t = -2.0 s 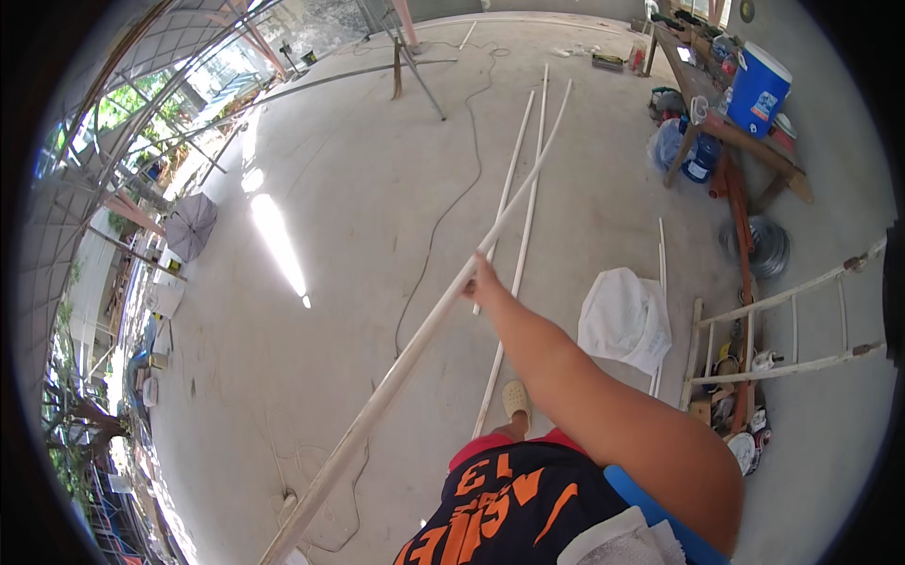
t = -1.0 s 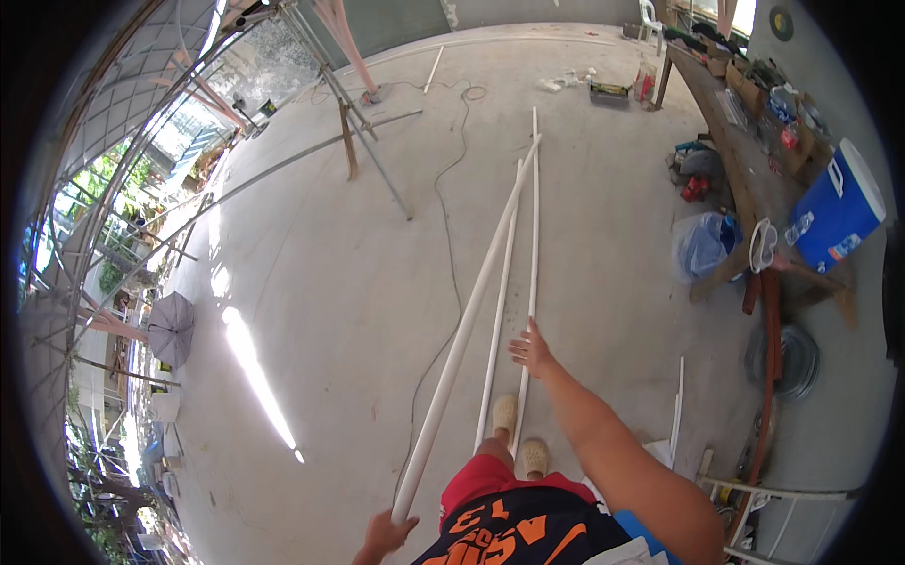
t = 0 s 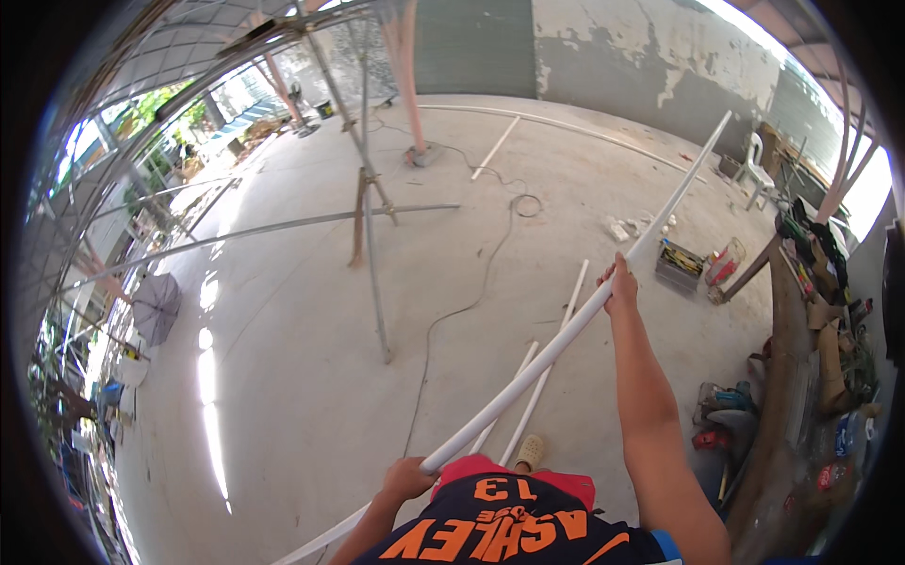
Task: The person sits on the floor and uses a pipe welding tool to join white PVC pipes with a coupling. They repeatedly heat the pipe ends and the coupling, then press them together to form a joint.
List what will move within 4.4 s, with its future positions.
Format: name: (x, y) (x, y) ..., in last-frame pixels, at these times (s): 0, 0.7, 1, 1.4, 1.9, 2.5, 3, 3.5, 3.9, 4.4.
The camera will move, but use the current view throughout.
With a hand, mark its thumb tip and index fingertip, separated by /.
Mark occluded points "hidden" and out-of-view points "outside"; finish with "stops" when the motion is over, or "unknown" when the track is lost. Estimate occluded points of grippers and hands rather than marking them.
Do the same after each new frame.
long white PVC pipe: (509, 395) (631, 205) (634, 167) (638, 139) (639, 121) (600, 80) (568, 62) (527, 51) (500, 56) (484, 53)
left hand: (437, 471)/(429, 468) (592, 237)/(583, 240) (617, 169)/(610, 174) (618, 132)/(615, 136) (631, 85)/(627, 90) (611, 69)/(612, 70) (566, 58)/(565, 58) (514, 49)/(515, 47) (484, 54)/(482, 56) (465, 53)/(471, 54)
right hand: (618, 252)/(614, 266) (706, 145)/(703, 153) (720, 119)/(718, 125) (714, 99)/(713, 105) (721, 74)/(721, 79) (671, 55)/(672, 58) (647, 45)/(648, 45) (589, 47)/(587, 50) (543, 60)/(540, 59) (513, 54)/(511, 54)

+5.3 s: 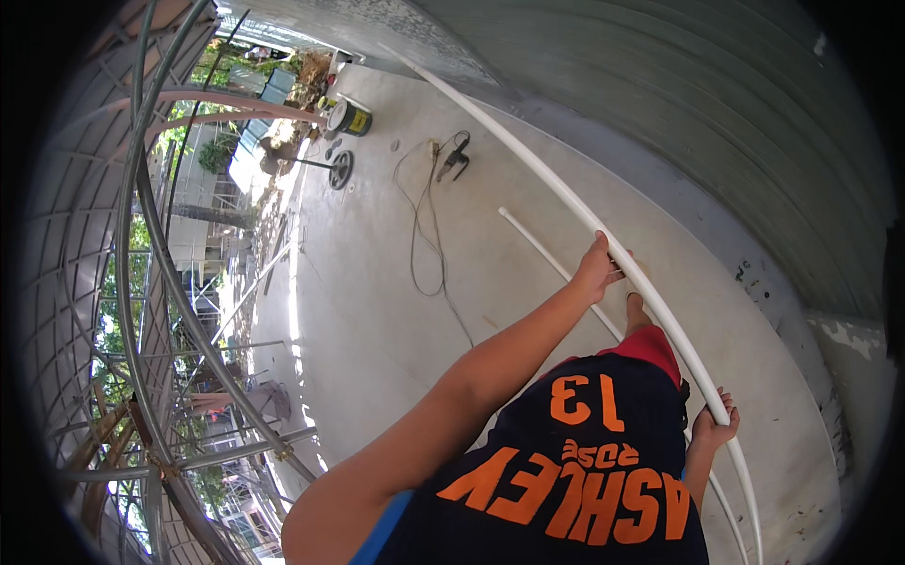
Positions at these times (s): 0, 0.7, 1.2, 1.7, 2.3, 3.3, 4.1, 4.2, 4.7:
long white PVC pipe: (643, 287) (592, 150) (545, 114) (530, 96) (529, 92) (531, 117) (515, 113) (517, 115) (505, 110)
left hand: (598, 234)/(622, 249) (566, 133)/(589, 144) (523, 102)/(545, 111) (504, 78)/(525, 90) (516, 83)/(538, 97) (530, 114)/(550, 128) (520, 115)/(542, 129) (522, 116)/(543, 130) (514, 112)/(534, 128)
right hand: (735, 412)/(729, 408) (750, 287)/(738, 285) (717, 221)/(696, 227) (709, 253)/(729, 235) (717, 299)/(727, 300) (736, 325)/(738, 326) (727, 310)/(732, 309) (728, 311)/(733, 310) (720, 314)/(727, 317)

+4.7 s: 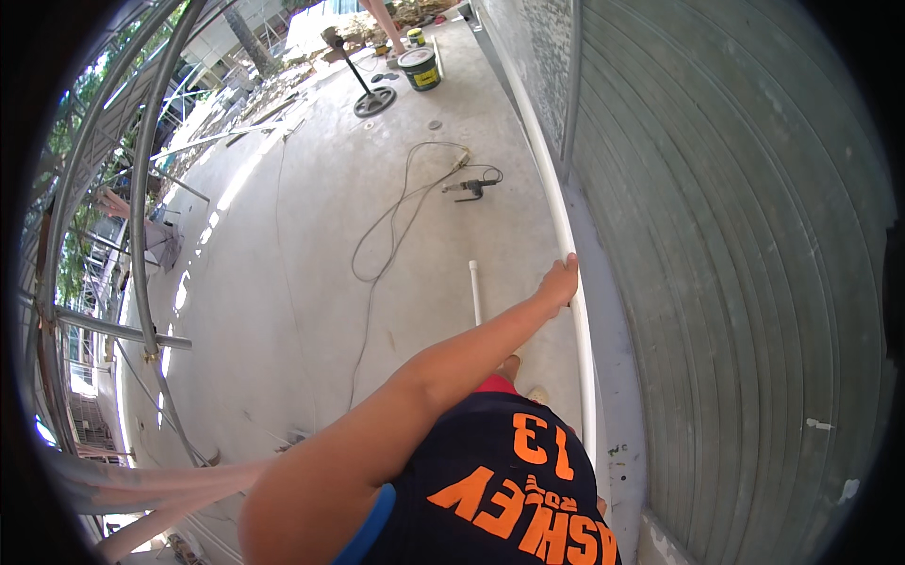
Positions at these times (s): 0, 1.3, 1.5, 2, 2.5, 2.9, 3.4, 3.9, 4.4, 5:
long white PVC pipe: (563, 229) (494, 82) (519, 75) (487, 51) (488, 77) (492, 54) (478, 66) (472, 83) (491, 115) (491, 115)
left hand: (572, 254)/(572, 273) (492, 65)/(488, 80) (484, 68)/(492, 76) (514, 90)/(509, 97) (514, 117)/(503, 123) (528, 128)/(535, 150) (523, 104)/(524, 116) (499, 117)/(504, 127) (532, 310)/(535, 314) (488, 262)/(485, 267)
right hand: (581, 493)/(585, 497) (538, 196)/(546, 205) (528, 125)/(535, 134) (492, 52)/(497, 60) (522, 146)/(525, 152) (511, 93)/(516, 95) (497, 85)/(504, 104) (514, 128)/(518, 138) (540, 193)/(542, 195) (495, 176)/(496, 172)

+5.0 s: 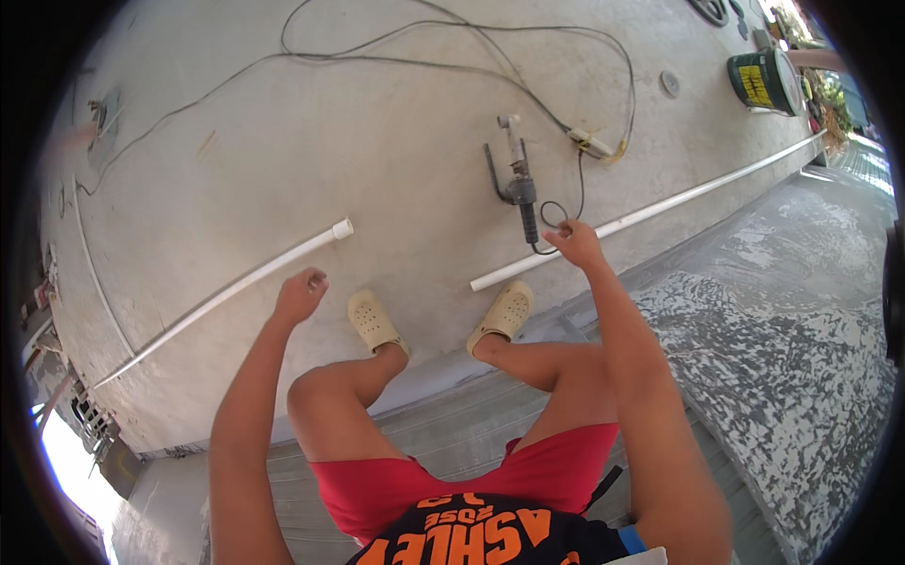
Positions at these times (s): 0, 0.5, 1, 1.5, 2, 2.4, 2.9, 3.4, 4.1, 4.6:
long white PVC pipe: (679, 199) (679, 199) (679, 199) (679, 199) (632, 212) (577, 221) (577, 221) (577, 221) (577, 221) (571, 228)
T-shaped white PVC pipe with coupling: (141, 355) (194, 318) (169, 339) (183, 333) (188, 340) (181, 346) (182, 341) (184, 340) (190, 339) (196, 336)
pipe welding tool: (520, 186) (520, 185) (402, 173) (386, 186) (386, 186) (386, 186) (394, 187) stops
left hand: (325, 285)/(320, 278) (351, 243)/(345, 225) (337, 299)/(329, 282) (365, 266)/(356, 251) (361, 273)/(351, 262) (366, 288)/(354, 277) (363, 283)/(356, 274) (358, 286)/(353, 276) (359, 291)/(356, 281) (369, 291)/(356, 283)
right hand: (544, 237)/(561, 229) (528, 210)/(534, 197) (399, 139)/(378, 149) (495, 185)/(502, 174) (546, 261)/(543, 245) (399, 138)/(421, 134) (374, 139)/(380, 145) (369, 148)/(378, 155) (523, 249)/(520, 228) (544, 253)/(541, 237)

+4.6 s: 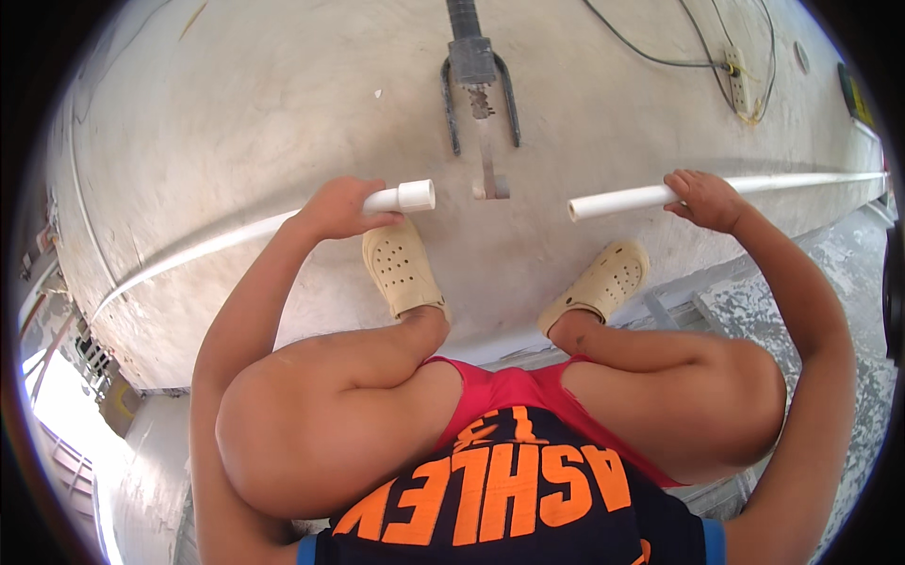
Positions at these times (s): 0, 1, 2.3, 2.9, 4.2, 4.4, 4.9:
long white PVC pipe: (764, 182) (745, 175) (730, 173) (712, 152) (711, 173) (703, 170) (703, 168)
T-shaped white PVC pipe with coupling: (124, 287) (136, 278) (147, 261) stops
pipe welding tool: (472, 62) (472, 62) (457, 67) (464, 73) (451, 76) stops
left hand: (399, 221)/(379, 206) (388, 190)/(375, 173) outside outside outside/(436, 7) outside/(440, 7) (438, 6)/(443, 14)
right hand: (672, 209)/(671, 185) (620, 190)/(634, 170) (612, 191)/(630, 172) (611, 176)/(627, 159) (609, 193)/(628, 177) (606, 195)/(626, 178) (597, 193)/(620, 177)

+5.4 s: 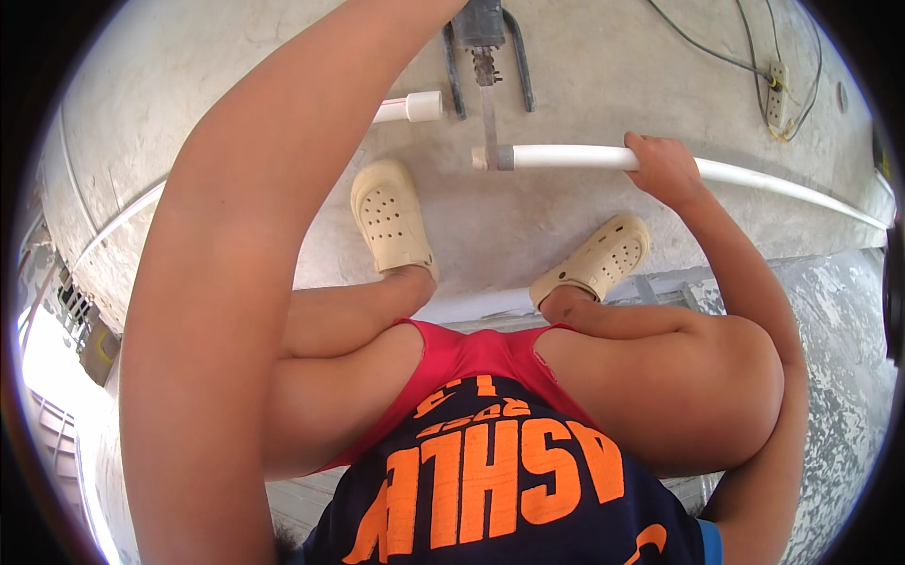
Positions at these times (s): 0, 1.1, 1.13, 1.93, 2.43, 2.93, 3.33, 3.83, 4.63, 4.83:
long white PVC pipe: (735, 174) (734, 170) (731, 168) (733, 159) (723, 165) (720, 164) (725, 152) (726, 119) (735, 139) (744, 116)
T-shaped white PVC pipe with coupling: (103, 233) (103, 233) (103, 233) (103, 233) (99, 284) (106, 287) (109, 273) (85, 249) (131, 145) (163, 154)
pipe welding tool: (481, 25) (471, 36) (462, 37) (460, 20) stops
left hand: outside outside outside (362, 87)/(354, 56) (369, 186)/(352, 164) (385, 186)/(366, 162) (386, 167)/(364, 146) (378, 120)/(355, 102) (399, 120)/(395, 93) (380, 116)/(365, 97)
right hand: (627, 165)/(631, 150) (654, 162)/(659, 156) (653, 162)/(657, 156) (641, 157)/(648, 143) (638, 162)/(644, 151) (638, 162)/(641, 152) (642, 144)/(647, 139) (642, 104)/(644, 99) (660, 125)/(660, 109) (635, 103)/(642, 95)

